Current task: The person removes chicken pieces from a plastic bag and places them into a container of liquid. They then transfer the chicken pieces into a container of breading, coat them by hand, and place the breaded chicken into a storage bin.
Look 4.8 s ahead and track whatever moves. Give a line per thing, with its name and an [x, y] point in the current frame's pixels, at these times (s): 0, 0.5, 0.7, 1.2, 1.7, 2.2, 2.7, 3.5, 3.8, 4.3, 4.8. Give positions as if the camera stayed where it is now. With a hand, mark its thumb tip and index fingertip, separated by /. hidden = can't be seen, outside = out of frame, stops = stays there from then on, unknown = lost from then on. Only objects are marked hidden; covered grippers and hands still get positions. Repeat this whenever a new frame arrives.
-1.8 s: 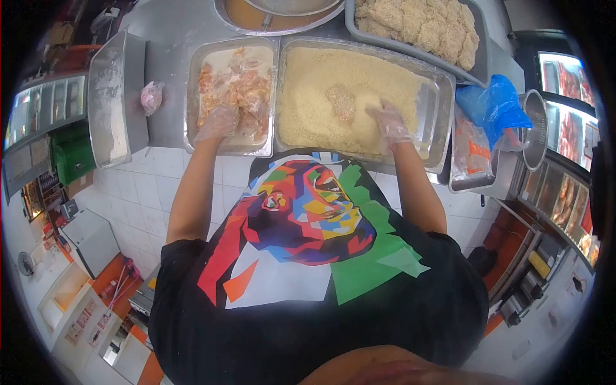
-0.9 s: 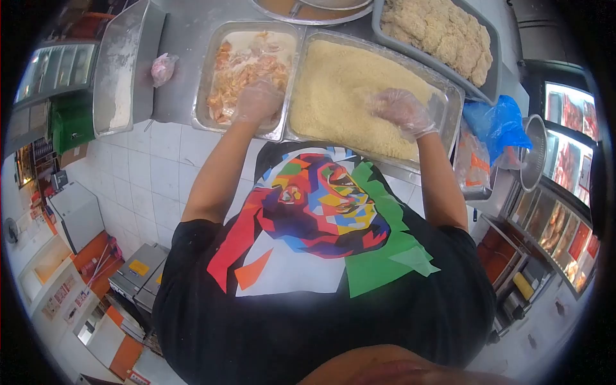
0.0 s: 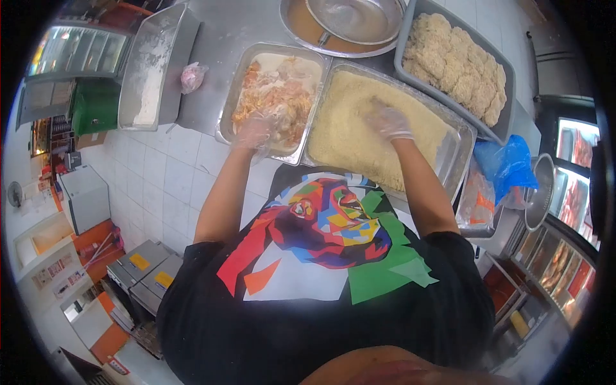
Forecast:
chicken piece: [373, 114] [388, 149] [379, 135] [378, 132] [383, 136] [389, 141] [395, 146] [437, 27] stops
chicken piece: hidden hidden hidden hidden hidden hidden hidden hidden [250, 105] [370, 131] [367, 113]
left hand: [278, 114]/[276, 114] [287, 114]/[274, 99] [298, 127]/[303, 103] [296, 112]/[302, 101] [293, 121]/[294, 115] [295, 123]/[296, 118] [293, 110]/[291, 105] [261, 109]/[265, 102] [260, 107]/[248, 100] [326, 113]/[326, 94] [266, 121]/[263, 103]
right hand: [369, 117]/[376, 106] [384, 134]/[389, 125] [366, 129]/[376, 120] [374, 128]/[382, 125] [385, 151]/[390, 146] [389, 145]/[389, 139] [395, 151]/[394, 142] [435, 41]/[441, 37] [346, 131]/[344, 117] [402, 140]/[414, 131] [354, 110]/[365, 109]

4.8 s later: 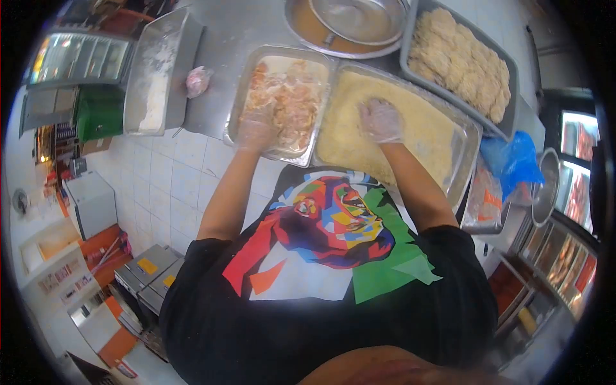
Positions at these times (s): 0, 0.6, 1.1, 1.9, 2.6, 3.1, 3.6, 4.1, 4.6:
chicken piece: [373, 114] [379, 118] [377, 118] [388, 125] [382, 130] [395, 128] [382, 127] [383, 134] [387, 138]
left hand: [273, 124]/[270, 106] [270, 118]/[265, 116] [266, 101]/[267, 92] [274, 128]/[268, 124] [263, 119]/[264, 121] [267, 131]/[259, 128] [292, 143]/[283, 138] [274, 129]/[269, 128] [274, 129]/[266, 130]
right hand: [361, 111]/[371, 109] [402, 154]/[411, 145] [366, 113]/[372, 105] [391, 143]/[392, 132] [376, 124]/[380, 114] [398, 130]/[393, 128] [374, 122]/[381, 111] [384, 132]/[384, 125] [413, 154]/[417, 145]

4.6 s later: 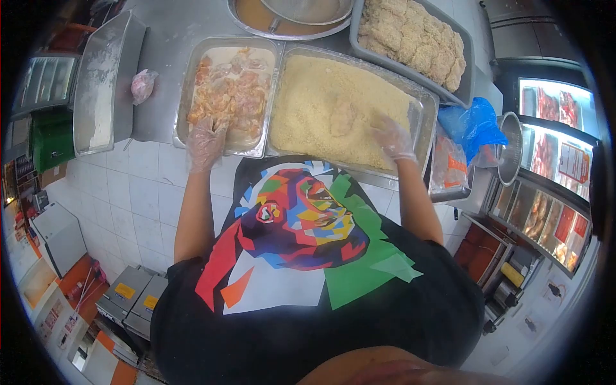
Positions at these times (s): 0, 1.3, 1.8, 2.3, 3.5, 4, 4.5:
chicken piece: [343, 116] [345, 113] [425, 13] [414, 12] stops
chicken piece: [214, 123] [205, 107] [205, 118] [193, 106] [325, 100] [348, 123] [325, 109]
left hand: [225, 123]/[217, 125] [198, 97]/[207, 92] [207, 115]/[207, 106] [206, 104]/[202, 96] [226, 118]/[221, 110] [231, 115]/[223, 116] [214, 105]/[199, 93]
right hand: [371, 129]/[375, 120] [346, 121]/[346, 110] [439, 18]/[433, 10] [316, 98]/[313, 77] [311, 99]/[318, 92] [341, 134]/[341, 119] [317, 109]/[325, 86]

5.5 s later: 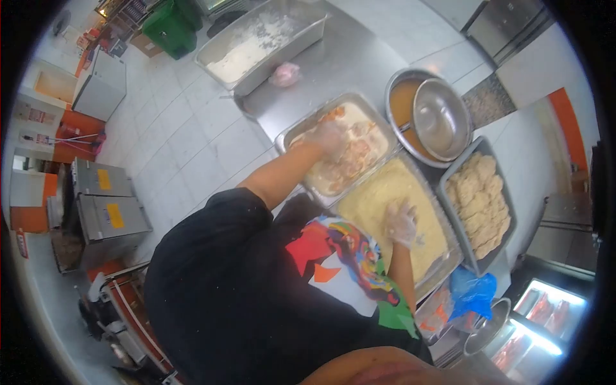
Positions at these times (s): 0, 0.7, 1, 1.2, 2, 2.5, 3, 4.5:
chicken piece: [397, 218] [396, 218] [396, 218] [403, 210] [395, 219] [400, 232] [393, 228] [480, 223]
left hand: [338, 143]/[334, 137] [325, 146]/[325, 146] [322, 155]/[328, 147] [344, 167]/[348, 149] [341, 150]/[339, 146] [340, 163]/[337, 163] [316, 146]/[310, 141] [330, 160]/[323, 155]
right hand: [392, 208]/[412, 200] [407, 243]/[412, 237] [410, 221]/[409, 220] [397, 199]/[414, 200] [393, 207]/[411, 202] [396, 235]/[399, 229] [398, 246]/[399, 249] [489, 221]/[493, 217]

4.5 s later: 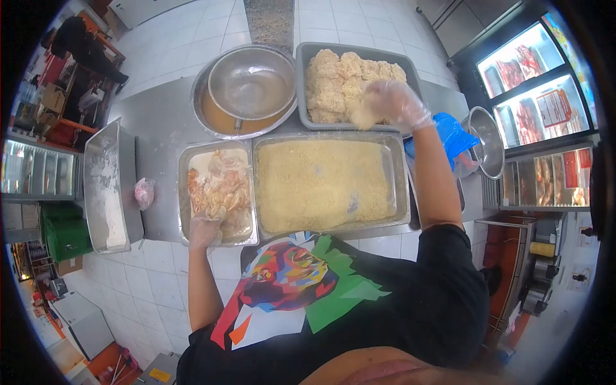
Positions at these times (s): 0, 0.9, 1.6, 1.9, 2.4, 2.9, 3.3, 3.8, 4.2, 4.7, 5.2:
chicken piece: [214, 212] [290, 177] [294, 169] [299, 182] [310, 176] [319, 173] [312, 176] [298, 182] [302, 183] [305, 189] [306, 192]
left hand: [221, 215]/[215, 216] [265, 184]/[254, 171] [224, 216]/[219, 211] [224, 209]/[222, 209] [208, 197]/[206, 186] [209, 205]/[208, 192] [210, 208]/[212, 202] [206, 208]/[209, 202] [211, 213]/[213, 206] stops
right hand: [369, 100]/[370, 92] [326, 187]/[334, 166] [283, 169]/[293, 164] [300, 194]/[299, 171] [317, 186]/[320, 182] [305, 169]/[312, 159] [297, 178]/[307, 170] [286, 182]/[287, 163] [294, 180]/[301, 173] [294, 187]/[304, 165] [304, 189]/[308, 184]

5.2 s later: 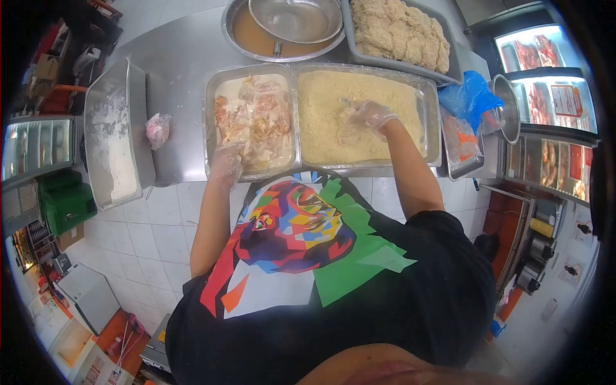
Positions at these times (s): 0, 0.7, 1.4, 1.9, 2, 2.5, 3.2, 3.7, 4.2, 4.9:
chicken piece: [348, 123] [347, 111] [430, 45] [438, 41] [438, 36] [447, 13] [431, 25] stops
chicken piece: hidden hidden [214, 140] [245, 117] [262, 109] [266, 111] [343, 125] [343, 125] [353, 113] [348, 122]
left hand: [240, 143]/[240, 138] [242, 136]/[240, 127] [224, 144]/[223, 135] [266, 121]/[259, 108] [282, 113]/[276, 100] [285, 120]/[274, 99] [268, 113]/[262, 98] [249, 147]/[242, 145] [256, 141]/[247, 134] [250, 141]/[248, 136]
right hand: [347, 119]/[348, 116] [339, 101]/[348, 98] [440, 35]/[437, 30] [432, 36]/[437, 33] [431, 34]/[434, 31] [457, 1]/outside [423, 71]/[412, 84] [326, 103]/[323, 102] [358, 126]/[344, 113] [345, 128]/[342, 112]

